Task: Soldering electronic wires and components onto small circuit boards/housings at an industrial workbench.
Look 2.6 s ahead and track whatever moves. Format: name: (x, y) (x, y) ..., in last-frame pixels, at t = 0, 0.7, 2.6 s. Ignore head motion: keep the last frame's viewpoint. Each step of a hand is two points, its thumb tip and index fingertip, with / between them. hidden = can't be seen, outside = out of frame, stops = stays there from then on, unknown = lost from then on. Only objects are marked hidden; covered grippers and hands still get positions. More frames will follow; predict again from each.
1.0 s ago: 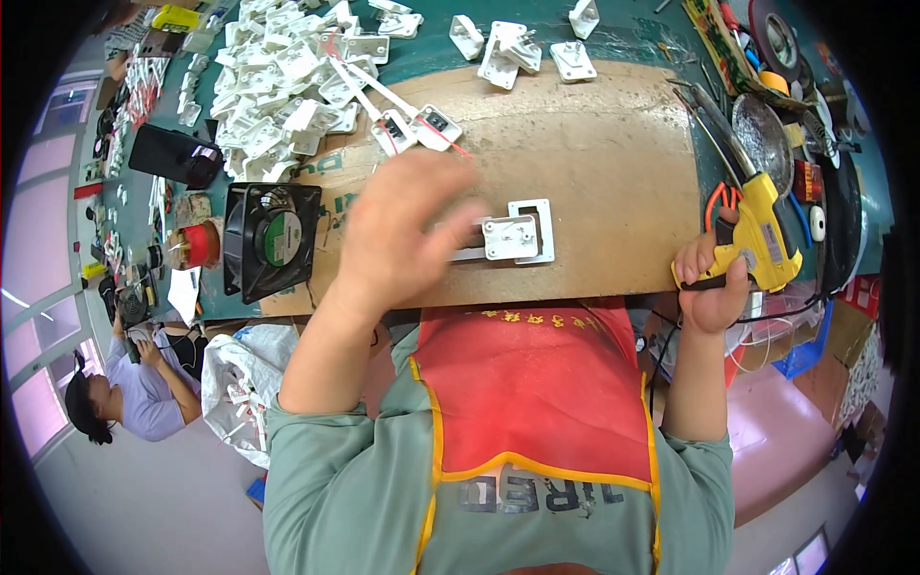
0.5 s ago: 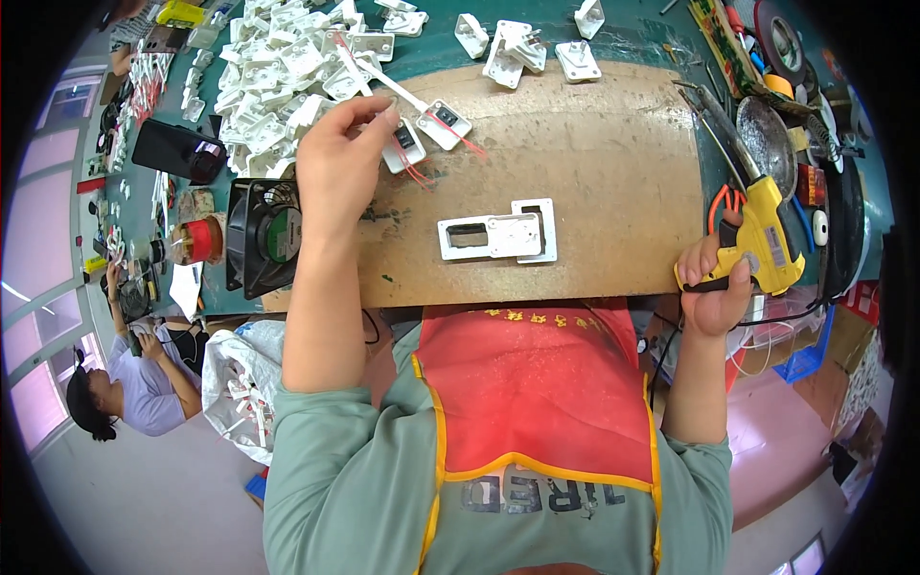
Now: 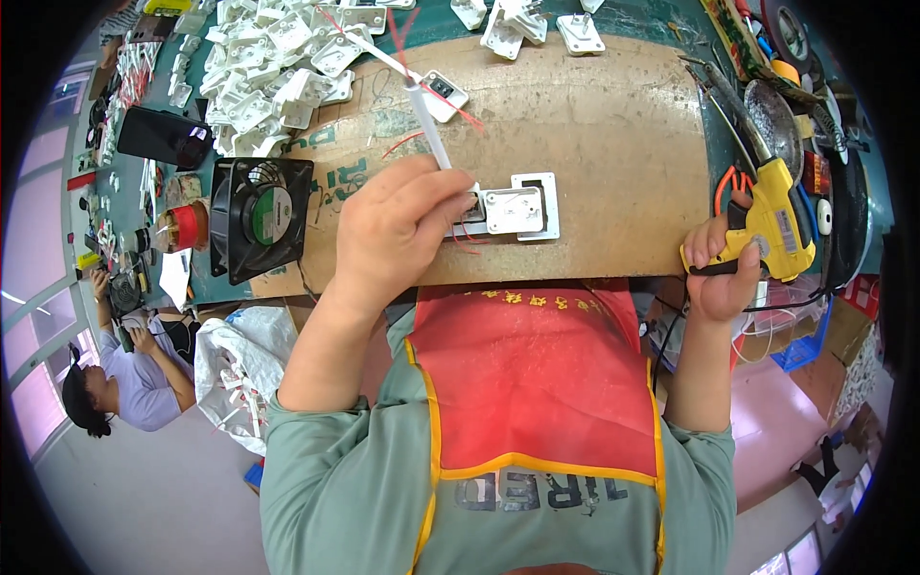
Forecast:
yellow soldering gun: (773, 211) (777, 210) (689, 279)
white plastic housing with stem and red wires: (443, 161) (452, 184) (456, 183)
left hand: (461, 199)/(460, 179) (454, 262)/(470, 251) (504, 217)/(498, 212)
right hand: (759, 248)/(732, 188) (759, 249)/(730, 189) (684, 352)/(655, 287)

